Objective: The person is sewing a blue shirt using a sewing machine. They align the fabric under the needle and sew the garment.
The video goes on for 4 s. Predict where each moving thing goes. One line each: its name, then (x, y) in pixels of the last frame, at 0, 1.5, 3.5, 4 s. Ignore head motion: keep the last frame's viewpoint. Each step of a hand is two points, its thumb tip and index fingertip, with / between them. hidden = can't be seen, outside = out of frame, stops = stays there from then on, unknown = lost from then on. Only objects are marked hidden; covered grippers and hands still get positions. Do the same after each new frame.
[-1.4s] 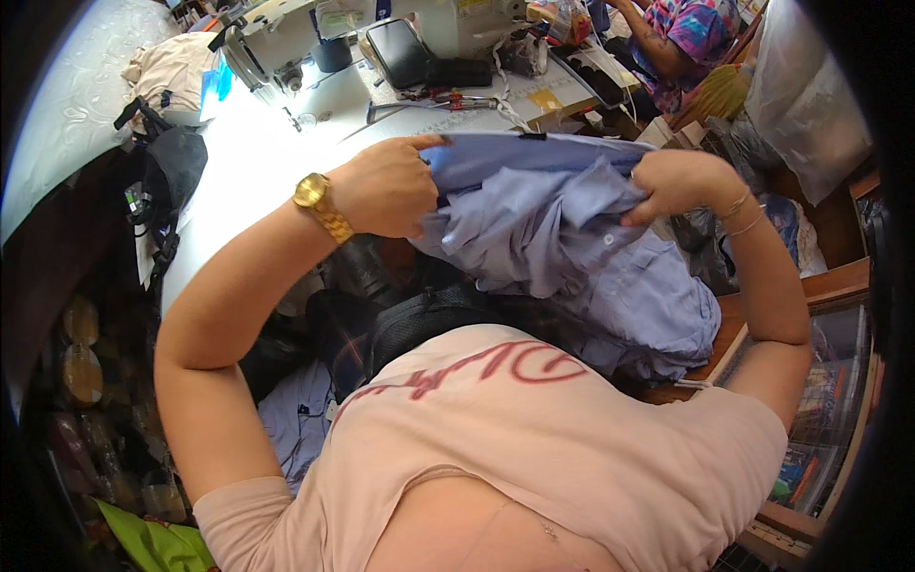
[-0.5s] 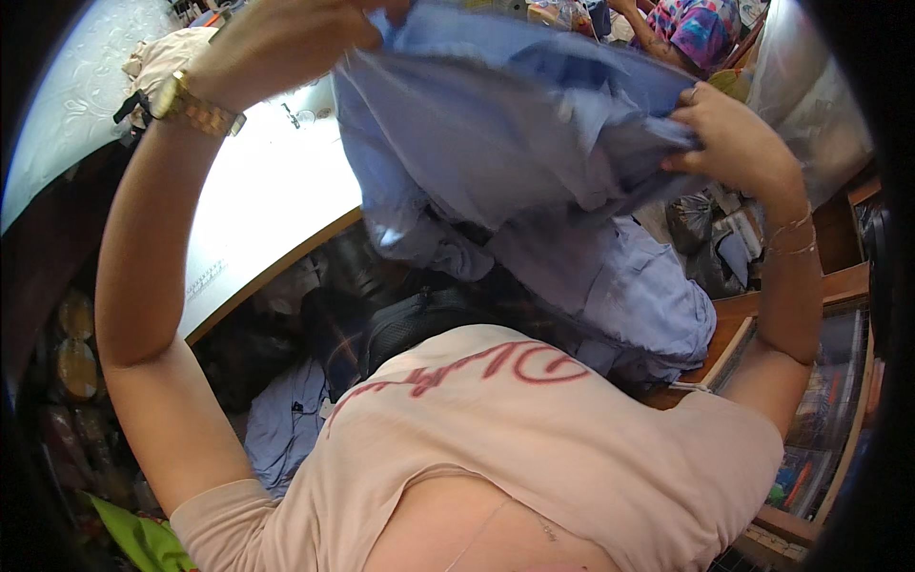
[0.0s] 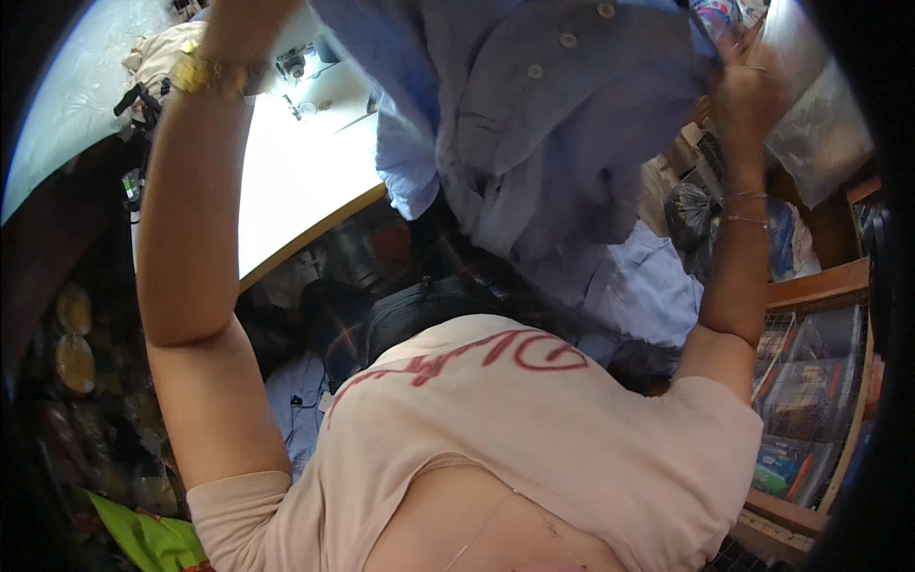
light blue button shirt: (536, 122) (532, 281) (639, 183) (600, 270)
left hand: outside (470, 252)/(478, 221) (534, 126)/(526, 119) (481, 271)/(489, 259)
right hand: (669, 70)/(672, 61) (674, 299)/(677, 309) (782, 296)/(779, 292) (704, 306)/(707, 297)

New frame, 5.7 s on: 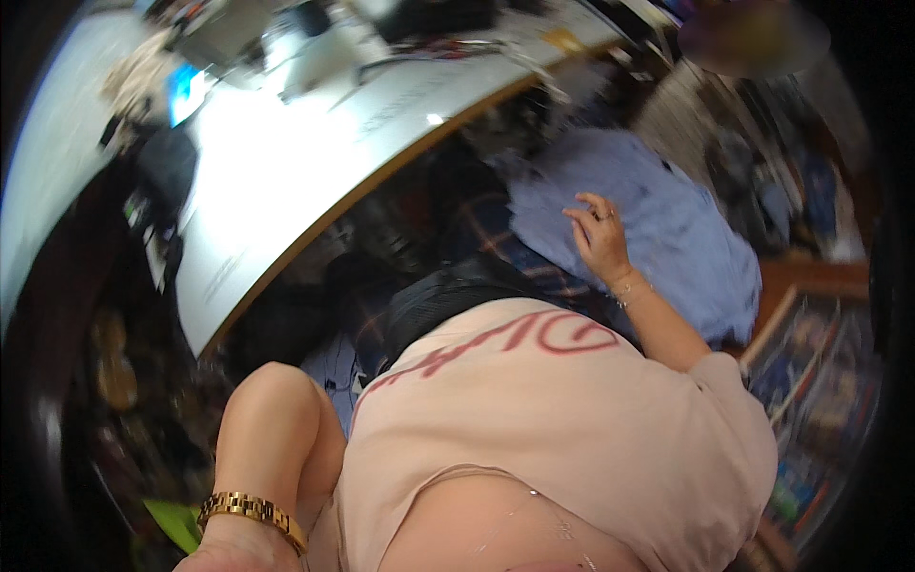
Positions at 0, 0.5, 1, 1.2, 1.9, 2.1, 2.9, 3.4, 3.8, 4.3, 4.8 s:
light blue button shirt: (335, 375) (335, 375) (335, 375) (335, 375) (274, 478) (228, 500) (156, 343) (224, 288) (360, 203) (354, 188) (352, 195)
right hand: (576, 228)/(569, 215) (364, 137)/(352, 127) (381, 80)/(374, 68) (384, 78)/(379, 58) (269, 267)/(248, 285) (269, 448)/(247, 462) (71, 79)/(89, 68) outside (360, 111)/(348, 98) (310, 96)/(313, 84) (311, 101)/(316, 97)

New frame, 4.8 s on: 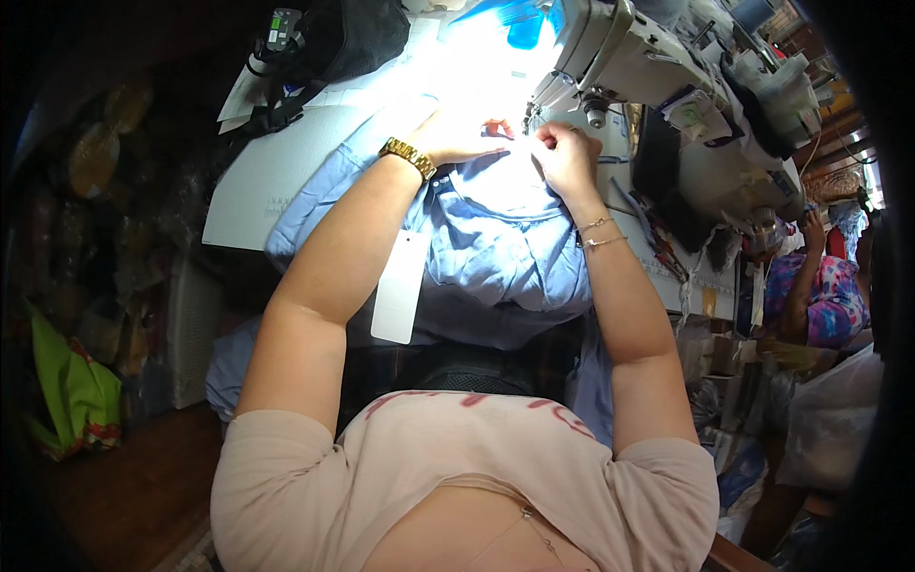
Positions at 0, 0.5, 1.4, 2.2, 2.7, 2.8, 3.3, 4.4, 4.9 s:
left hand: (508, 146)/(507, 129) (512, 155)/(507, 140) (514, 150)/(504, 134) (514, 144)/(503, 133) (513, 128)/(502, 115) (516, 132)/(505, 118) (521, 141)/(510, 133) (521, 131)/(515, 128) (526, 137)/(518, 129)
right hand: (531, 140)/(537, 140) (530, 131)/(535, 133) (595, 117)/(599, 115) (539, 144)/(544, 143) (548, 144)/(546, 125) (546, 139)/(547, 119) (526, 139)/(526, 125) (540, 131)/(547, 122) (535, 131)/(542, 129)

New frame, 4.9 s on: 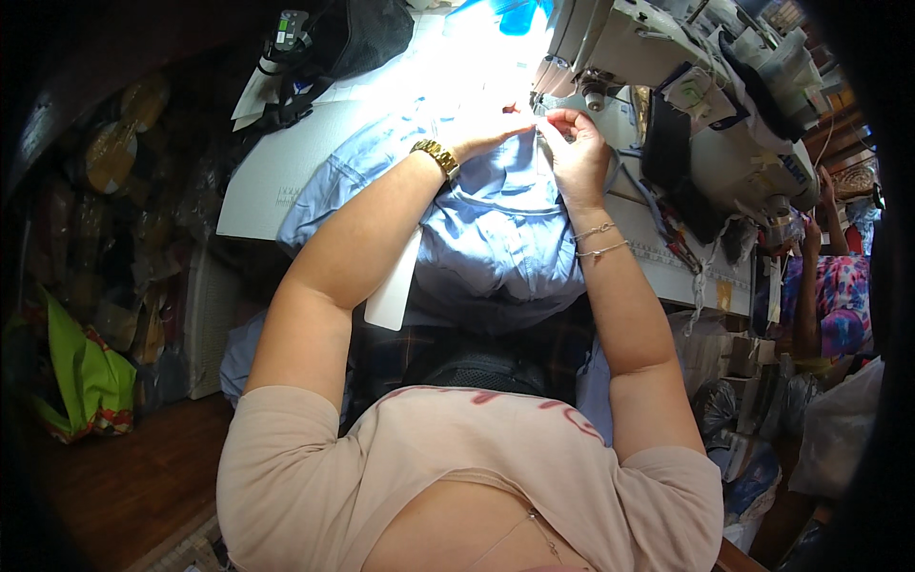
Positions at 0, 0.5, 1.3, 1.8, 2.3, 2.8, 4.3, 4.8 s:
right hand: (540, 121)/(548, 118) (540, 120)/(549, 116) (530, 129)/(544, 113) (532, 132)/(545, 111) (530, 132)/(545, 113) (538, 123)/(536, 124) (526, 167)/(527, 145) (534, 155)/(530, 137)

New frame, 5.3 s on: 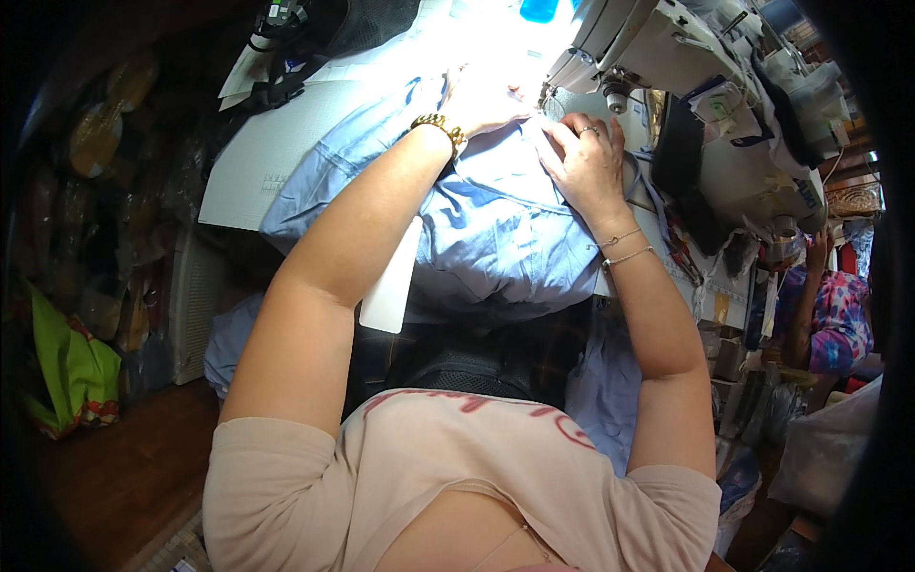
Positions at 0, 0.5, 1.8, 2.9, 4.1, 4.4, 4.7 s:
right hand: (544, 147)/(547, 128) (539, 144)/(542, 124) (740, 233)/(752, 221) (746, 235)/(737, 228) (736, 234)/(751, 218) (733, 232)/(733, 232) (734, 231)/(736, 225)

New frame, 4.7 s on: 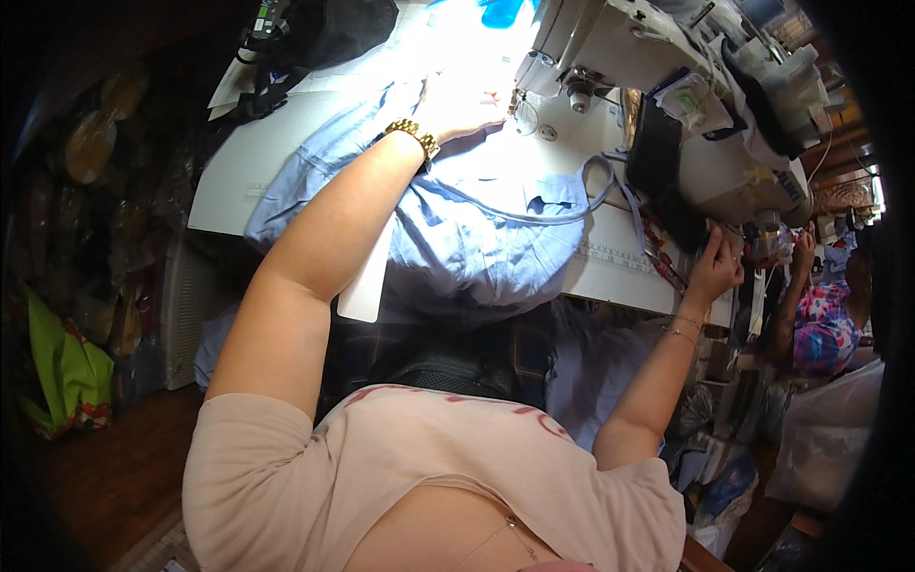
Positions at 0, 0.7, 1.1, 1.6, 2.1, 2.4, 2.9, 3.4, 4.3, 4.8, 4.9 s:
light blue button shirt: (455, 232) (457, 231) (448, 236) (442, 241) (421, 238) stops
red thread snips with white cord: (666, 267) (666, 267) (666, 267) (666, 267) (666, 267) (666, 267) (668, 266) (529, 162) (525, 148) (529, 149) hidden
left hand: (499, 113)/(494, 105) (506, 112)/(501, 101) (507, 146)/(491, 125) (515, 131)/(490, 123) (483, 172)/(474, 165) (483, 163)/(485, 151) (487, 152)/(501, 129) (488, 156)/(506, 119) (485, 147)/(493, 126) (487, 143)/(492, 151) (488, 136)/(492, 145)
right hand: (715, 229)/(718, 223) (824, 203)/(824, 197) (808, 174)/(791, 162) (801, 171)/(783, 162) (813, 214)/(818, 203) (700, 267)/(704, 252) (673, 277)/(679, 262) (532, 176)/(533, 154) (504, 148)/(510, 140) (512, 143)/(523, 128) (526, 151)/(538, 137)

